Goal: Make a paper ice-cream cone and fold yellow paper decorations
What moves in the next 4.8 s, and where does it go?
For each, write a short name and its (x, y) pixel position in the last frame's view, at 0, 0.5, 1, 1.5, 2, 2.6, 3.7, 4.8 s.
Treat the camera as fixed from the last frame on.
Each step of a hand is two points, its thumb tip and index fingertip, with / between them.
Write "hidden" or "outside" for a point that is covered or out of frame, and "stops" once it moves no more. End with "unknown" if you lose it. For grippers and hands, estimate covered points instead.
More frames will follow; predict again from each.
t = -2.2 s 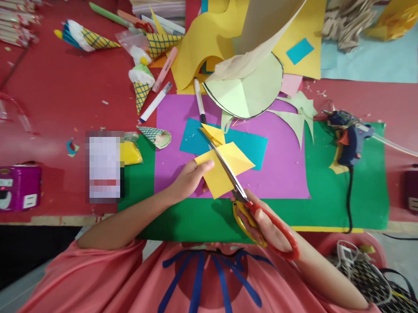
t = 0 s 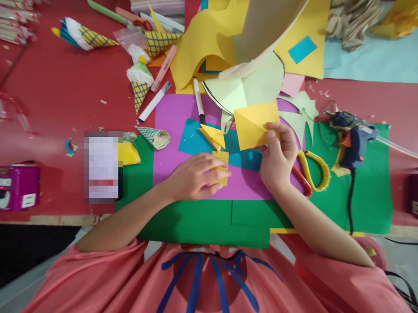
creased yellow paper square: (257, 125) (247, 124) (225, 134) (223, 140) (226, 144) (226, 149) (219, 160) (217, 158)
pointed yellow origami piece: (214, 136) (197, 121) (192, 125) stops
white marker with black cap: (199, 100) (195, 93) stops
left hand: (219, 181)/(230, 172) (213, 158)/(218, 138) (212, 160)/(211, 132) (203, 150)/(211, 140) (203, 152)/(211, 144) (202, 151)/(210, 145) (222, 165)/(214, 148) (222, 163)/(219, 155)
right hand: (270, 134)/(264, 125) (261, 141)/(259, 116) (228, 175)/(236, 137) (229, 171)/(229, 137) (245, 148)/(244, 143) (248, 147)/(246, 145) (228, 164)/(236, 163) (225, 166)/(234, 163)

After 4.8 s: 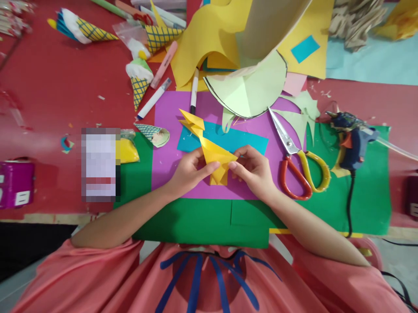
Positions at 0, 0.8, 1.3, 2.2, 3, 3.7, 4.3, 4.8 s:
left hand: (222, 162)/(219, 154) (223, 163)/(218, 161) (223, 164)/(218, 160) (223, 163)/(218, 160) (221, 158)/(211, 164) (218, 157)/(208, 164) (215, 154)/(207, 163) (213, 153)/(205, 161)
right hand: (226, 166)/(235, 163) (226, 161)/(225, 166) (226, 160)/(225, 166) (226, 161)/(228, 167) (230, 157)/(233, 164) stops

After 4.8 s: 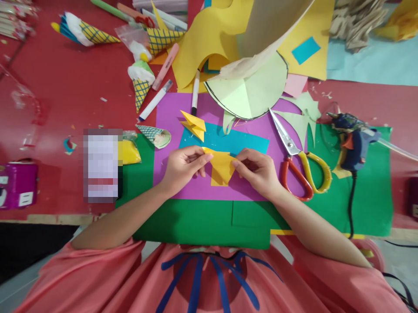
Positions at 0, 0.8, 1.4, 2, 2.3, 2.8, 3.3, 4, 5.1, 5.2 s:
creased yellow paper square: (222, 164) (222, 165) (216, 172) (220, 161) (224, 158) (225, 158) (226, 155) (238, 141) (231, 152) (232, 153)
left hand: (214, 154)/(206, 163) (210, 149)/(207, 156) (202, 151)/(203, 154) (218, 162)/(202, 176) (224, 168)/(207, 177) (223, 167)/(213, 180) (225, 168)/(214, 180) (231, 162)/(222, 169) (231, 175)/(223, 153) (230, 173)/(224, 153)
right hand: (232, 161)/(235, 169) (232, 162)/(235, 170) (227, 171)/(232, 179) (231, 162)/(240, 176) (234, 159)/(242, 173) (235, 158)/(243, 170) (236, 156)/(242, 168) (249, 144)/(250, 155) (235, 156)/(248, 165) (233, 159)/(249, 167)

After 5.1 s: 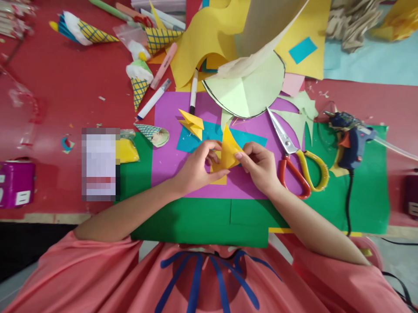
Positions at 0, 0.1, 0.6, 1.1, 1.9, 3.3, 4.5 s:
creased yellow paper square: (229, 150) (230, 151) (220, 151) (226, 153) (219, 146) (221, 154) (226, 154)
left hand: (229, 173)/(221, 151) (228, 171)/(222, 151) (215, 148)/(206, 137) (219, 155)/(213, 144) (214, 147)/(213, 134) (222, 155)/(212, 138) (219, 156)/(210, 155)
right hand: (233, 154)/(246, 163) (231, 157)/(246, 165) (235, 150)/(240, 158) (227, 158)/(229, 159) (243, 150)/(239, 129) (229, 164)/(225, 165) (230, 160)/(242, 145)

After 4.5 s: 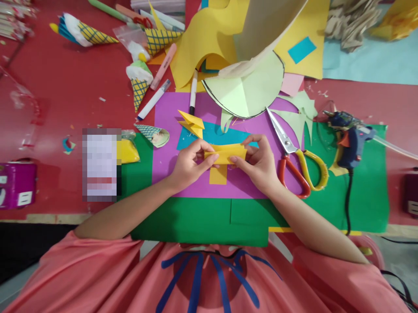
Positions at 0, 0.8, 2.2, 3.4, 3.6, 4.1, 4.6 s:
creased yellow paper square: (226, 154) (226, 160) (226, 159) (226, 165) (227, 160) (226, 157) (225, 163)
left hand: (219, 156)/(210, 155) (220, 158)/(220, 147) (220, 156)/(223, 145) (220, 162)/(230, 156) (217, 158)/(226, 152) (217, 155)/(223, 148) (219, 159)/(227, 153)
right hand: (230, 160)/(241, 145) (229, 156)/(234, 160) (230, 156)/(233, 159) (230, 156)/(228, 160) (232, 153)/(233, 157) (233, 152)/(234, 157) (232, 156)/(231, 160)

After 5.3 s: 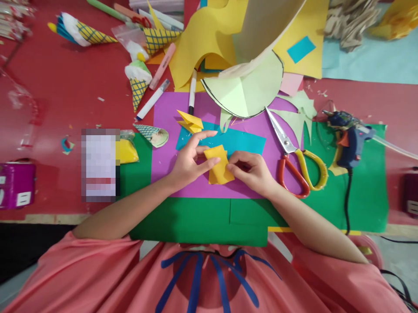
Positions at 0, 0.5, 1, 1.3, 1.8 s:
creased yellow paper square: (219, 164) (224, 157) (223, 158) (221, 159) (221, 161)
left hand: (220, 160)/(216, 135) (219, 158)/(215, 135) (218, 155)/(215, 137) (217, 153)/(213, 136) (212, 150)/(212, 138)

